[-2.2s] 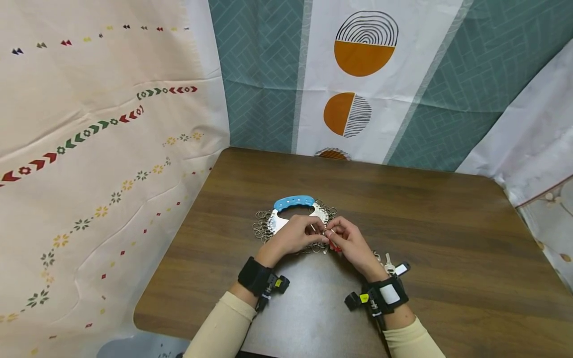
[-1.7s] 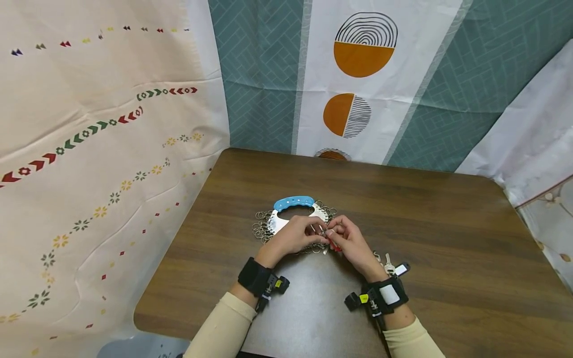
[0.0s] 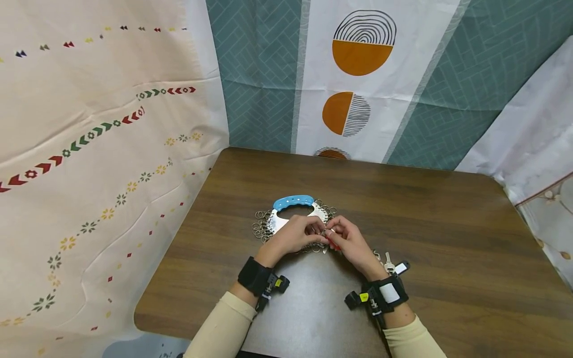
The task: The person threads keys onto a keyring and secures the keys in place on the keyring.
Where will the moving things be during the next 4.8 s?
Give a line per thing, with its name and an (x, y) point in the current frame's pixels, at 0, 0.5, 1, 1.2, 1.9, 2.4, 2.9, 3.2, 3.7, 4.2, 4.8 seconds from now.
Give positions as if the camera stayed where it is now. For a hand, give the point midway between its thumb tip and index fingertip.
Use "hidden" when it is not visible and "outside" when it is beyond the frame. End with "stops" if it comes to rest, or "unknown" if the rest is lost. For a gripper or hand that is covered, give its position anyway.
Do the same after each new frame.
left hand: (324, 237) (323, 238) (325, 235) (324, 235) (322, 238) (325, 238) (323, 238) (322, 239) (323, 239) (322, 229) (315, 204)
right hand: (324, 231) (323, 232) (324, 232) (324, 232) (323, 234) (323, 231) (322, 233) (322, 233) (322, 235) (324, 234) (331, 220)

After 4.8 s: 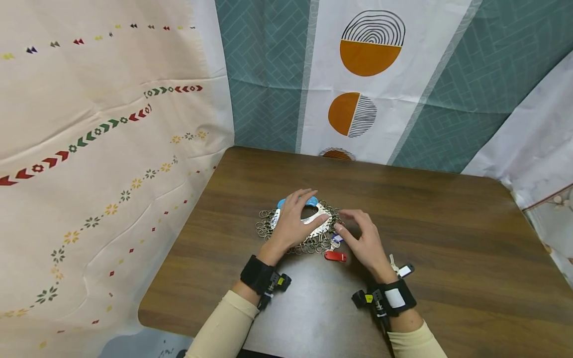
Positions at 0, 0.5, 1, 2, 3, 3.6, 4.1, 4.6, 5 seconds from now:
key with black tag: hidden hidden hidden (368, 255) (366, 255) (363, 256) (359, 257) (355, 252) (341, 230)
right hand: (335, 220) (343, 214) (346, 213) (365, 208) (376, 253) (374, 256) (371, 256) (362, 247) (350, 221)

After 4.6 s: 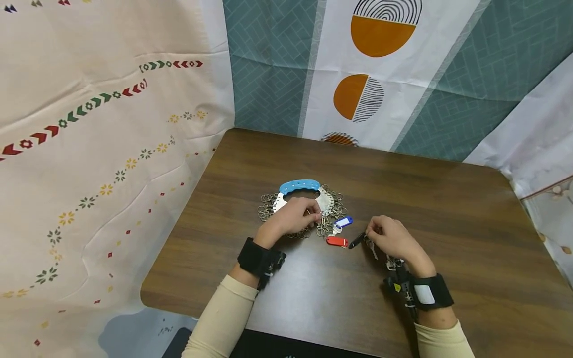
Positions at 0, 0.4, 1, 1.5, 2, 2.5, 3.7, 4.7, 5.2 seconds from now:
key with black tag: (360, 240) (349, 218) (336, 224) (333, 227) (335, 227) stops
left hand: (318, 217) (315, 210) (311, 207) (321, 214) (322, 215) (324, 216) (329, 219) stops
right hand: (366, 234) (356, 210) (328, 212) (325, 216) (328, 216) stops

